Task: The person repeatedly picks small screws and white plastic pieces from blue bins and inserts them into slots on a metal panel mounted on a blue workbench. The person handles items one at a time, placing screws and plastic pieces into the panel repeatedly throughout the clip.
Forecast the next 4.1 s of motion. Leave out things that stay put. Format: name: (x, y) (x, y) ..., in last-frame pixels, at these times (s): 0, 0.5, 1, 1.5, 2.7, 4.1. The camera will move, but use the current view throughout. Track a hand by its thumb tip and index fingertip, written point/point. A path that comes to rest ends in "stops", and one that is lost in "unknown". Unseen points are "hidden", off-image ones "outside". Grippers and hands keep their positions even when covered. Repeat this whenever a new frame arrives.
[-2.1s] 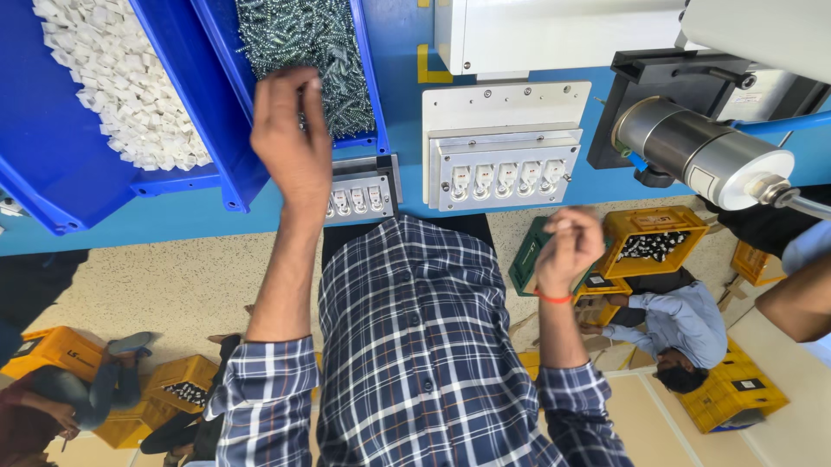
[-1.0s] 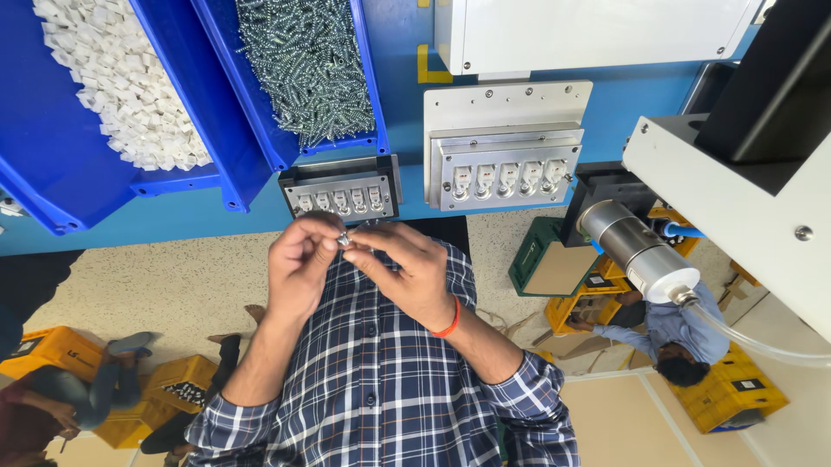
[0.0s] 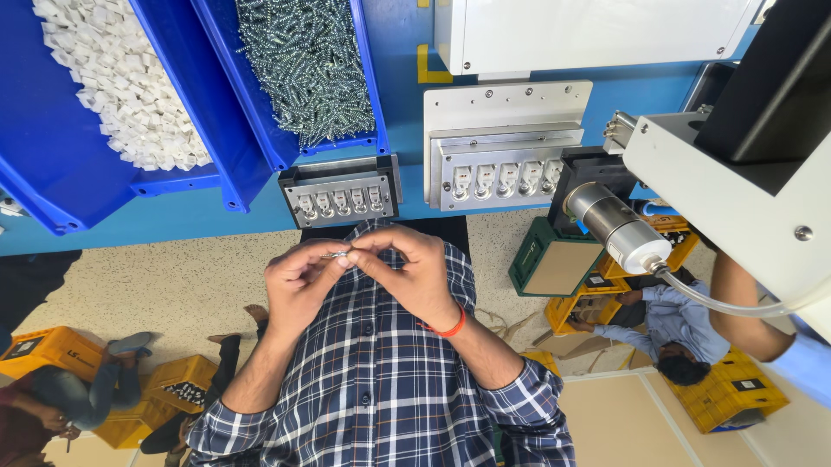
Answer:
bunch of small screws: (340, 256) (333, 253) (331, 255) (317, 237) (322, 228) (309, 228)
left hand: (344, 261)/(345, 246) (333, 259)/(337, 247) (335, 261)/(330, 247) (321, 241)/(319, 231) (326, 230)/(327, 217) (318, 232)/(317, 218)
right hand: (351, 255)/(354, 242) (352, 269)/(343, 253) (350, 269)/(340, 253) (365, 241)/(365, 233) (380, 212)/(380, 200) (367, 217)/(364, 205)

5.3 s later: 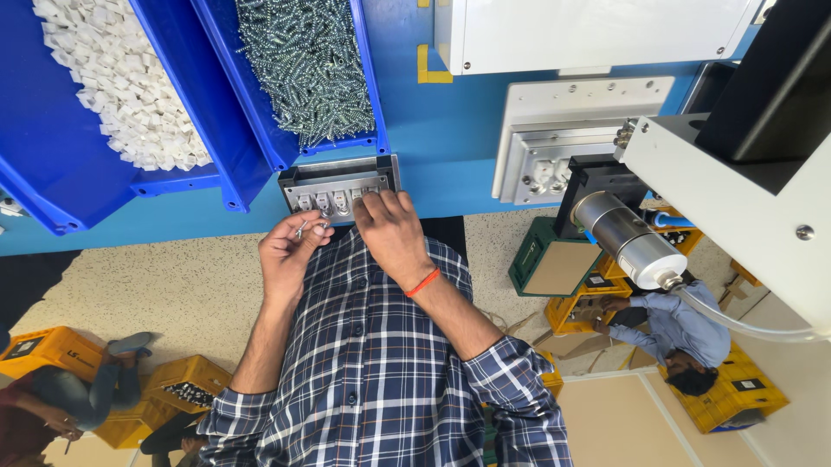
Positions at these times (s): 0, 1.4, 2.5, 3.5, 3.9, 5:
left hand: (319, 228)/(317, 213) (298, 225)/(300, 213) (300, 243)/(301, 235) (250, 249)/(243, 246) (284, 217)/(286, 211) (109, 76)/(130, 78)
right hand: (365, 218)/(362, 205) (326, 241)/(318, 231) (304, 245)/(299, 236) (306, 215)/(306, 212) (314, 221)/(314, 216) (349, 248)/(371, 244)

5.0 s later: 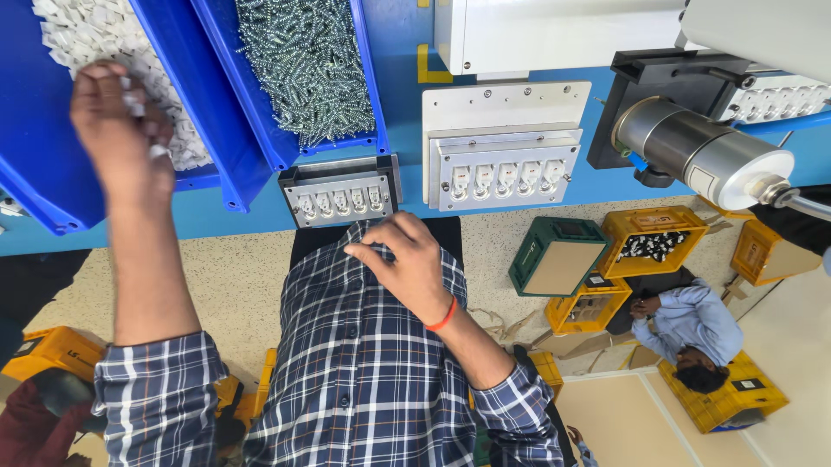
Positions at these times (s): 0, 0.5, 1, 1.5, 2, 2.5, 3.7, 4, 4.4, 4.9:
bunch of white plastic pieces: (138, 110) (176, 223) (315, 281) (305, 256) (306, 250) (322, 241) (308, 244) (315, 240) (303, 242) (293, 242)
left hand: (108, 76)/(129, 77) (150, 211)/(179, 203) (314, 268)/(341, 251) (304, 246)/(315, 240) (298, 238)/(316, 244) (319, 242)/(332, 223) (302, 243)/(311, 235) (311, 242)/(316, 228) (303, 238)/(315, 229) (288, 237)/(301, 232)
right hand: (349, 250)/(372, 246) (304, 302)/(310, 277) (315, 285)/(325, 273) (388, 214)/(383, 204) (373, 203)/(373, 195) (350, 237)/(355, 219) (359, 200)/(355, 195) (324, 246)/(323, 225) (344, 215)/(338, 206) (338, 199)/(333, 197)

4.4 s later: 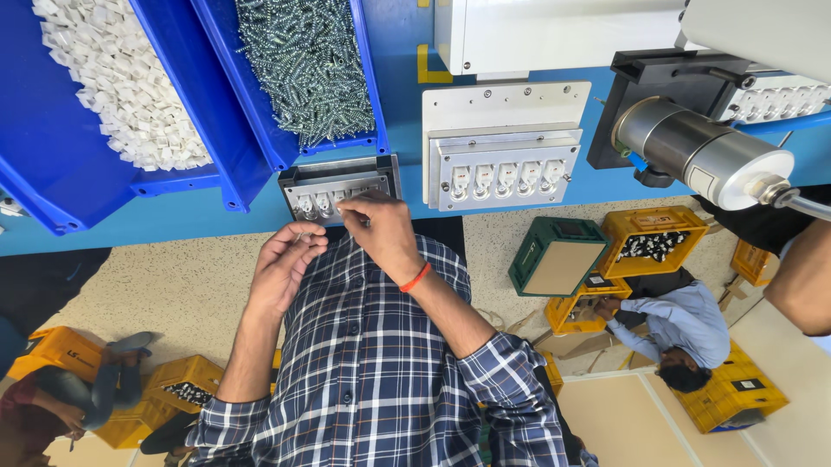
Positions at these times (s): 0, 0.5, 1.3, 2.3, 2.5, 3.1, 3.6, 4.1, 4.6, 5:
bunch of white plastic pieces: (304, 240) (295, 240) (287, 242) (276, 238) hidden hidden hidden hidden hidden hidden
bunch of white switch assemblies: (330, 201) (330, 201) (330, 201) (330, 201) (330, 201) (330, 201) (330, 201) (305, 208) (346, 201) (296, 226)
left hand: (304, 236)/(316, 227) (290, 235)/(303, 230) (280, 230)/(293, 221) (266, 233)/(280, 217) (274, 238)/(281, 220) (174, 224)/(158, 215) (282, 226)/(275, 211) (303, 222)/(289, 207) (345, 209)/(337, 194) (271, 218)/(287, 224)
right hand: (346, 213)/(340, 204) (340, 197)/(335, 195) (325, 213)/(319, 202) (301, 228)/(293, 210) (289, 245)/(281, 237) (303, 215)/(298, 206) (305, 204)/(299, 203) (323, 207)/(319, 194) (359, 213)/(362, 192) (383, 202)/(370, 189)

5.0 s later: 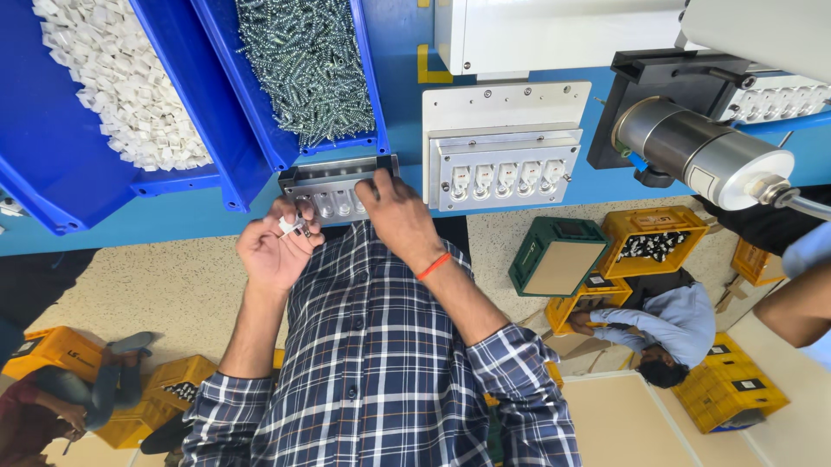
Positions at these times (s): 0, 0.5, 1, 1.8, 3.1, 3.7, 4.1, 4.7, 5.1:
bunch of white switch assemblies: (293, 226) (276, 239) (57, 254) hidden hidden hidden hidden hidden hidden
five-slot metal plate: (338, 201) (338, 201) (338, 201) (341, 200) (460, 222) hidden hidden hidden hidden
five-slot metal plate: (506, 176) (506, 176) (506, 176) (506, 176) (506, 176) (524, 176) (525, 182) (348, 223) (348, 209)
five-slot metal plate: (779, 100) (779, 100) (779, 100) (779, 100) (779, 100) (779, 101) (774, 114) (501, 186) (500, 180)
left hand: (270, 218)/(287, 224) (240, 227)/(269, 213) (18, 230)/(27, 225) (82, 178)/(79, 173) (245, 237)/(228, 246) (496, 182)/(511, 143) (493, 193)/(513, 154) (339, 249)/(330, 202) (339, 233)/(337, 184)
right hand: (382, 202)/(369, 190) (329, 239)/(327, 233) (210, 242)/(168, 229) (321, 241)/(306, 225) (478, 220)/(483, 193) (748, 126)/(823, 75) (738, 154)/(781, 107) (510, 211)/(497, 156) (505, 211)/(495, 145)

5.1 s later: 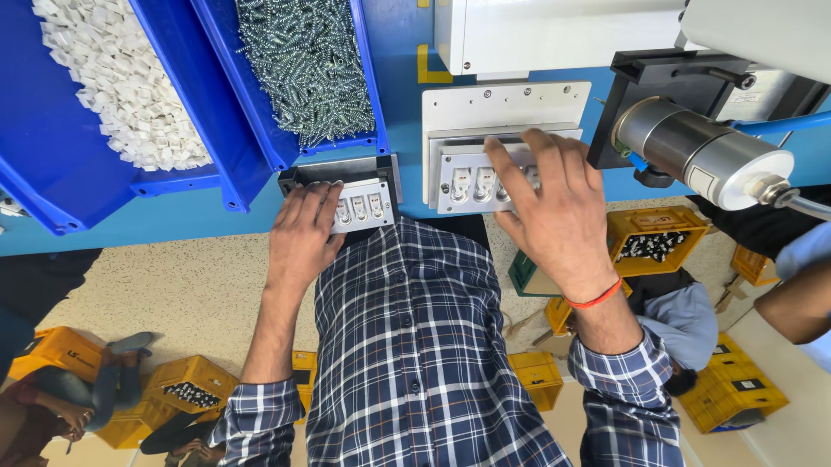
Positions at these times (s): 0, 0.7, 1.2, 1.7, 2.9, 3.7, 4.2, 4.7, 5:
five-slot metal plate: hidden hidden hidden hidden (802, 99) (782, 100) (782, 100) hidden hidden
bunch of small screws: hidden hidden hidden hidden hidden (318, 51) (331, 74) (300, 73) (336, 175)
left hand: (339, 233)/(337, 183) (341, 221)/(337, 172) (342, 217)/(338, 171) (342, 219)/(338, 172) (385, 244)/(376, 220) (325, 81)/(326, 59) (338, 77)/(326, 63) (281, 74)/(294, 71) (321, 171)/(335, 175)
right hand: (504, 210)/(494, 144) (504, 203)/(491, 135) (531, 196)/(537, 136) (508, 207)/(507, 139) (684, 79)/(755, 29) (590, 206)/(599, 195) (519, 238)/(523, 230) (466, 263)/(467, 253) (408, 270)/(416, 245)

